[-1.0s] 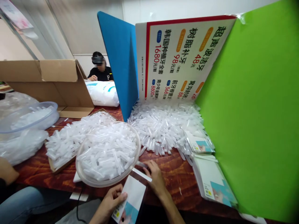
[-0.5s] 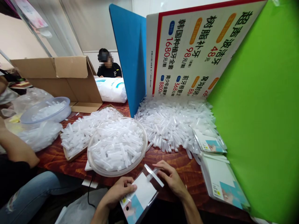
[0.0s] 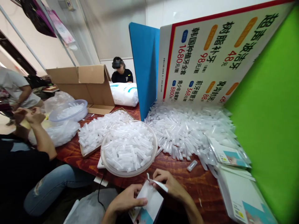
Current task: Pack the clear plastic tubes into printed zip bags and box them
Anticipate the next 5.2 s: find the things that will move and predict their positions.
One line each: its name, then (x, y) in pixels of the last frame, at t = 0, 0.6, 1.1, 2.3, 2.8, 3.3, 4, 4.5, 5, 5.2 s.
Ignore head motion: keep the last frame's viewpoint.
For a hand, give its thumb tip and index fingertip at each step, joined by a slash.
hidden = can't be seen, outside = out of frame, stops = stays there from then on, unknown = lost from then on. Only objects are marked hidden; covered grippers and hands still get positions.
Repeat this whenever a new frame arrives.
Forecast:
printed zip bag: (147, 204) (146, 200) (145, 202) (167, 208) hidden hidden hidden hidden hidden hidden
printed zip bag: (245, 200) (245, 200) (245, 200) (245, 200) (245, 200) (253, 202) (157, 192) (160, 205) (144, 196) (145, 196)
left hand: (147, 203)/(150, 197) (144, 197)/(147, 195) (142, 204)/(147, 189) (168, 222)/(166, 199) unknown
right hand: (153, 179)/(152, 182) (163, 164)/(163, 159) (152, 158)/(150, 160) (174, 193)/(171, 191) unknown

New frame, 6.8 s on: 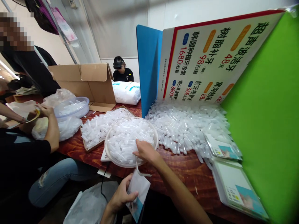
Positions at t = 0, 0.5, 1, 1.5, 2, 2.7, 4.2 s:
printed zip bag: (138, 194) (145, 196) (156, 197) (174, 196) hidden hidden hidden
printed zip bag: (237, 188) (237, 188) (237, 188) (237, 188) (237, 188) (223, 186) (155, 188)
clear plastic tube: hidden (162, 165) (162, 182) hidden hidden hidden hidden
left hand: (138, 194)/(139, 175) (145, 192)/(150, 177) (156, 173)/(159, 186) (162, 174)/(163, 178) (163, 173)/(163, 178) (175, 178)/(180, 178) (156, 178)/(160, 182)
right hand: (135, 151)/(136, 145) (163, 167)/(162, 164) (167, 177)/(166, 180) (185, 187)/(182, 188) outside (225, 210)/(216, 197) (173, 150)/(172, 147)

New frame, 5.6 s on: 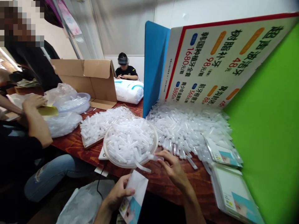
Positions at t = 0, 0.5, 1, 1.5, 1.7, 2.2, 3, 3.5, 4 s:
printed zip bag: (134, 197) (154, 201) (167, 200) hidden hidden hidden hidden hidden hidden
printed zip bag: (236, 194) (236, 194) (236, 194) (236, 194) (236, 194) (238, 195) (160, 177) (166, 195) (163, 194)
clear plastic tube: (156, 158) (166, 181) hidden hidden hidden hidden hidden hidden hidden
clear plastic tube: (192, 163) (192, 163) (192, 163) (192, 163) (192, 163) (192, 163) (192, 160) (176, 177) hidden
left hand: (136, 190)/(142, 180) (159, 186)/(160, 192) (169, 181)/(168, 191) (172, 180)/(174, 184) (172, 182)/(174, 186) (178, 183)/(179, 189) (161, 172)/(161, 176) (166, 190)/(166, 197) (165, 187)/(168, 190)
right hand: (156, 158)/(152, 155) (169, 177)/(171, 179) (187, 193)/(175, 181) outside outside/(265, 223) outside/(232, 205) (192, 161)/(189, 157) (181, 175)/(180, 172) (173, 175)/(173, 176)

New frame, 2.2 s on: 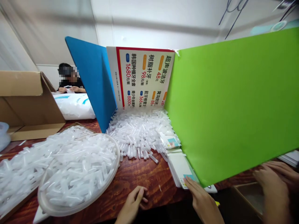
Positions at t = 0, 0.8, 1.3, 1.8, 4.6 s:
printed zip bag: (182, 170) (126, 193) (134, 210) (129, 213) (109, 222)
clear plastic tube: (154, 159) (152, 157) (142, 182) hidden hidden
left hand: (143, 189)/(147, 193) (126, 187)/(129, 191) (132, 205)/(137, 211) (129, 203)/(136, 203) outside/(116, 215)
right hand: (194, 191)/(182, 180) (152, 158)/(150, 156) (144, 178)/(144, 176) (136, 184)/(138, 184) (120, 211)/(123, 217)

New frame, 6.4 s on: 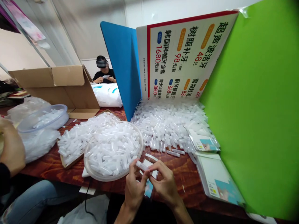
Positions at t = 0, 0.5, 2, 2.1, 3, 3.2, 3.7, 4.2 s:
printed zip bag: (149, 177) (149, 177) (147, 200) (149, 199) hidden hidden hidden hidden
printed zip bag: (218, 179) (218, 179) (218, 179) (218, 179) (218, 179) (219, 179) (159, 178) (147, 195)
clear plastic tube: (142, 166) (152, 168) hidden hidden hidden hidden hidden hidden
left hand: (147, 170)/(139, 159) (142, 179)/(141, 186) (148, 203)/(146, 183) (148, 204)/(146, 183) (149, 187)/(149, 180) (150, 188)/(149, 182) (158, 179)/(161, 177) (146, 197)/(149, 197)
right hand: (149, 171)/(150, 172) (153, 173)/(157, 174) (164, 184)/(161, 191) (171, 178)/(157, 188) unknown

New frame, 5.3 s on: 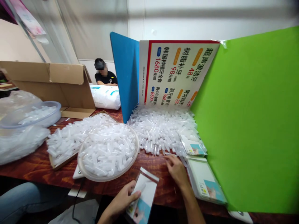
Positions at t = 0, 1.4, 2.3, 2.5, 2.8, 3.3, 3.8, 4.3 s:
printed zip bag: (142, 197) (128, 200) (140, 205) (138, 203) (137, 203) (136, 201) (159, 201) hidden
left hand: (142, 193)/(145, 189) (124, 215)/(132, 191) (135, 182)/(140, 192) (135, 184)/(137, 192) (134, 185)/(136, 191) (134, 184)/(136, 191) (138, 182)/(140, 182) (136, 178)/(137, 180)
right hand: (164, 160)/(161, 160) (126, 156)/(125, 154) (150, 178)/(155, 178) (148, 176)/(154, 179) (146, 176)/(154, 183) (155, 178)/(143, 186) (166, 192)/(162, 189) unknown

